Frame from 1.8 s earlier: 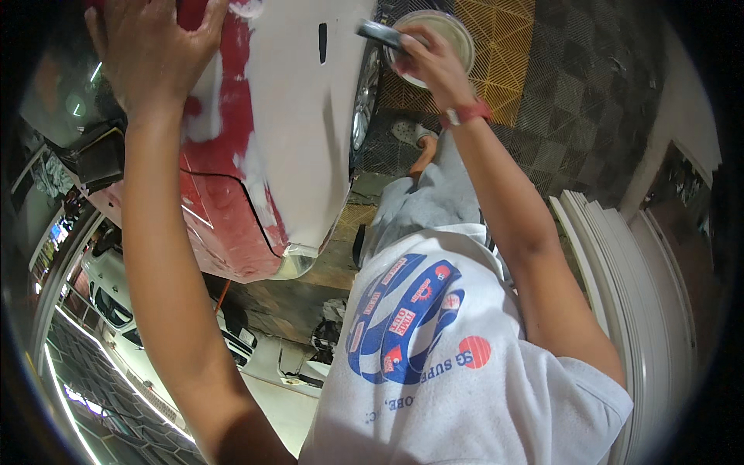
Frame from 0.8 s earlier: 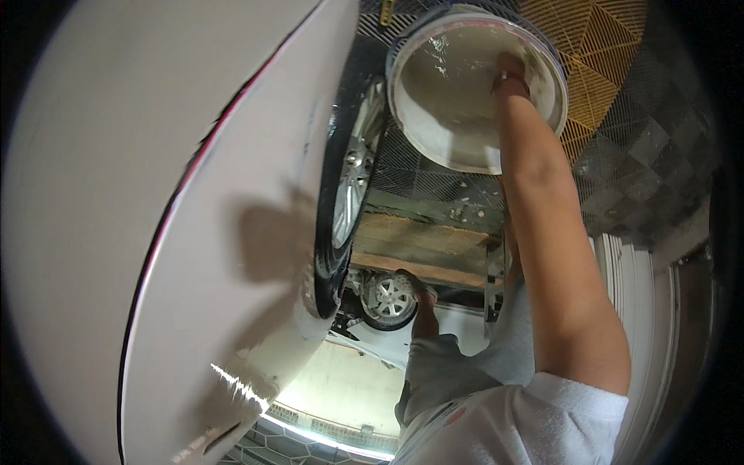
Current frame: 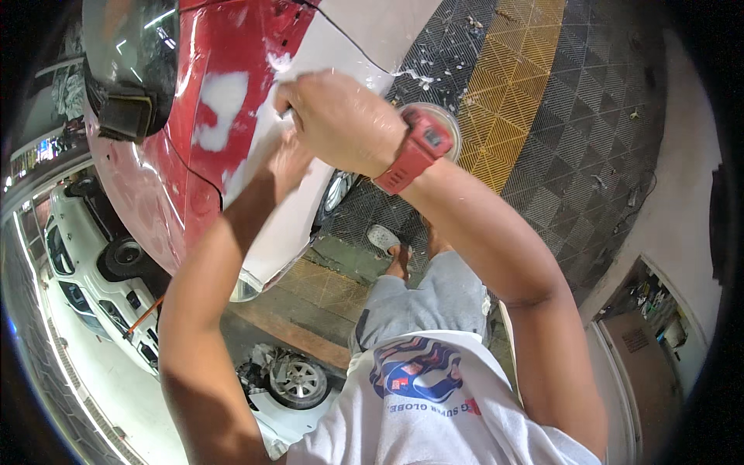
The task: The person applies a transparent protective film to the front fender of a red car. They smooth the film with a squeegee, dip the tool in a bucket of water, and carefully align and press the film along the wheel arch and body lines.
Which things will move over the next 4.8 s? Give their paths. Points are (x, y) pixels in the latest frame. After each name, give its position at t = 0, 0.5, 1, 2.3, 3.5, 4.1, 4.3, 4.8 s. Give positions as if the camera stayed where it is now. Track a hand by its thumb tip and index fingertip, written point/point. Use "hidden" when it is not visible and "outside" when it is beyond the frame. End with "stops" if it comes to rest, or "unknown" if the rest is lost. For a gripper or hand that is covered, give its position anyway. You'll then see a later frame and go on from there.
small black squeegee block: hidden (526, 156) (591, 226) (143, 52) (272, 79) (432, 147) (413, 147) hidden
left hand: (306, 163)/(324, 125) (333, 152)/(352, 116) (285, 249)/(285, 216) (274, 283)/(268, 287) (310, 287)/(301, 286) (272, 270)/(248, 295) (270, 266)/(249, 296) (276, 256)/(249, 293)
right hand: (302, 115)/(290, 107) (544, 160)/(535, 145) (597, 232)/(600, 226) (130, 48)/(137, 43) (245, 74)/(241, 48) (431, 154)/(432, 149) (409, 159)/(416, 145) (425, 174)/(423, 163)

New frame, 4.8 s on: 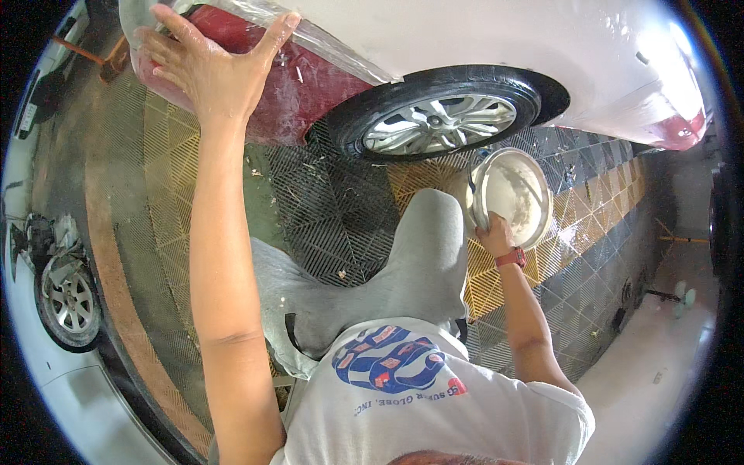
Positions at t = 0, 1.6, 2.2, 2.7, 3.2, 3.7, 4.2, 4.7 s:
left hand: (299, 30)/(156, 14) (139, 231)/(126, 217) unknown

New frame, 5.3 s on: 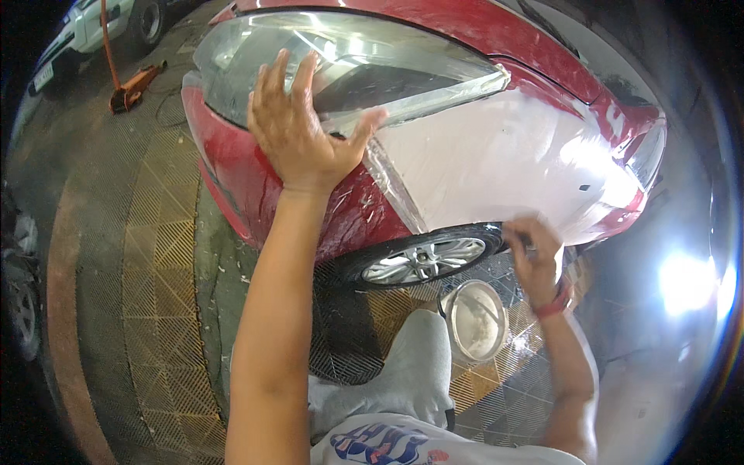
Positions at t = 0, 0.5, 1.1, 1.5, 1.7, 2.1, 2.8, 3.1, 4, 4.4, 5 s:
small black squeegee block: (520, 239) (442, 342) (500, 257) (509, 76) (504, 82) (505, 95) (505, 97) (495, 102) (379, 139) (398, 144) (420, 164)
left hand: (376, 108)/(324, 53) (358, 119)/(349, 65) (403, 134)/(415, 88) (451, 128)/(487, 91) (432, 136)/(471, 96) (432, 139)/(470, 95) (433, 138)/(472, 95) (410, 138)/(433, 103) (335, 336)/(328, 324) (334, 337)/(328, 322) (338, 312)/(336, 294)
right hand: (509, 233)/(507, 227) (437, 342)/(439, 341) (495, 258)/(499, 254) (506, 83)/(513, 53) (508, 90)/(503, 71) (511, 97)/(502, 84) (509, 96)/(496, 86) (504, 101)/(489, 90) (394, 132)/(381, 133) (406, 133)/(391, 132) (403, 159)/(410, 149)

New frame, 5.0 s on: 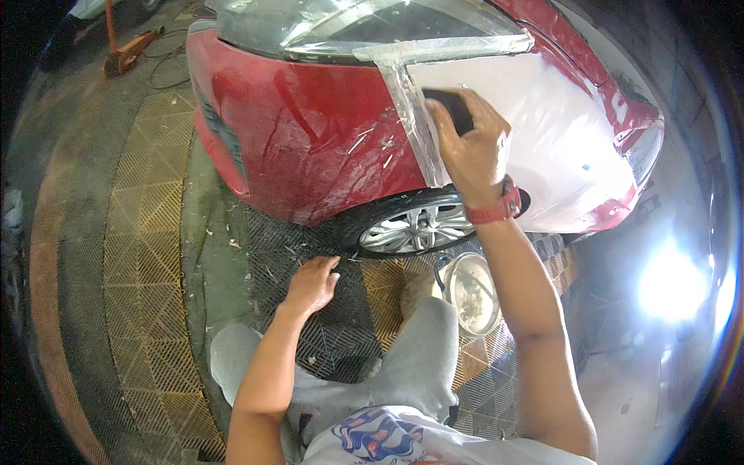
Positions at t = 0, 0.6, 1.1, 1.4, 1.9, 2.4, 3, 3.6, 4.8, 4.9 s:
small black squeegee block: (451, 109) (445, 91) (440, 104) (433, 82) (437, 82) (436, 94) (429, 78) (453, 135) (465, 168) (487, 203)
left hand: (337, 276)/(335, 257) (343, 284)/(340, 266) (348, 286)/(346, 268) (347, 286)/(346, 268) (346, 286)/(345, 269) (342, 287)/(341, 269) (333, 288)/(333, 268) (333, 288)/(334, 271) (338, 291)/(339, 272) (330, 288)/(332, 269)
right hand: (435, 102)/(441, 95) (421, 81)/(436, 81) (420, 95)/(431, 91) (415, 81)/(427, 82) (409, 74)/(424, 74) (413, 85)/(428, 87) (407, 73)/(425, 77) (432, 123)/(444, 126) (448, 157)/(461, 160) (471, 189)/(480, 193)

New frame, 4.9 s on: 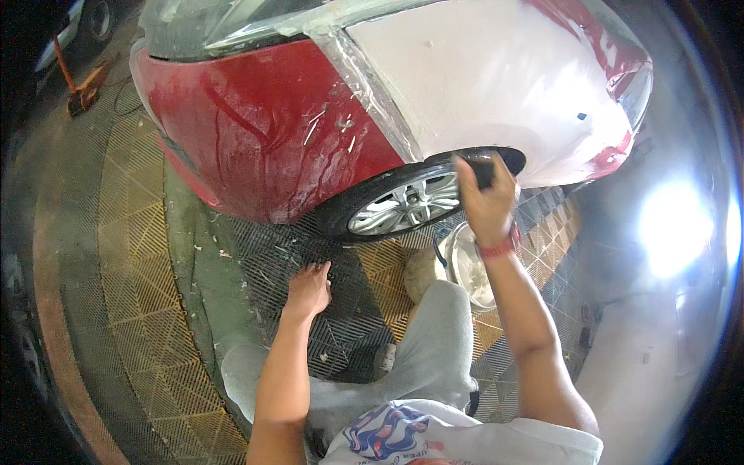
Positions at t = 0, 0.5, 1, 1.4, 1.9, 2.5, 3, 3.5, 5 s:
small black squeegee block: (478, 172) (441, 279) (439, 288) (501, 135) (436, 61) (353, 279) (373, 242) (349, 258) (353, 263)
left hand: (326, 283)/(325, 263) (355, 145)/(350, 88) (372, 121)/(342, 51) (400, 127)/(363, 66) (383, 170)/(389, 107) (347, 102)/(352, 27) (373, 232)/(368, 197) (349, 257)/(342, 240) (352, 262)/(327, 235)
right hand: (458, 159)/(468, 161) (437, 283)/(433, 272) (435, 288)/(435, 288) (497, 135)/(504, 134) (440, 63)/(447, 38) (349, 277)/(342, 265) (378, 244)/(373, 242) (361, 254)/(359, 268) (362, 252)/(356, 248)

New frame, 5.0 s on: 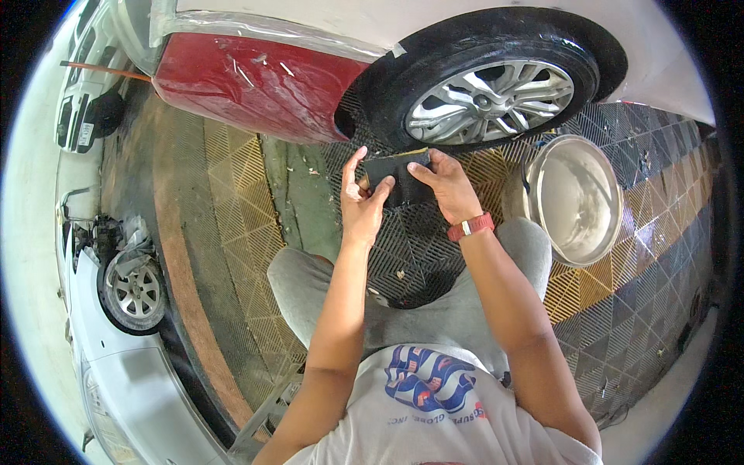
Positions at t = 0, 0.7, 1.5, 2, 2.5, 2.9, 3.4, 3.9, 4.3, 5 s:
small black squeegee block: (399, 178) (400, 166) (415, 168) (381, 177) (570, 187) (559, 144) outside outside outside outside
left hand: (393, 178)/(368, 149) (387, 175)/(377, 167) (404, 175)/(398, 178) (368, 173)/(370, 175) (372, 72)/(304, 23) (390, 77)/(324, 29) (368, 74)/(316, 14) (379, 141)/(359, 79) (397, 206)/(391, 180) (399, 199)/(392, 171)
right hand: (411, 165)/(407, 161) (400, 162)/(412, 148) (415, 155)/(418, 154) (392, 201)/(382, 167) (570, 185)/(571, 167) (547, 209)/(549, 208) outside outside outside outside

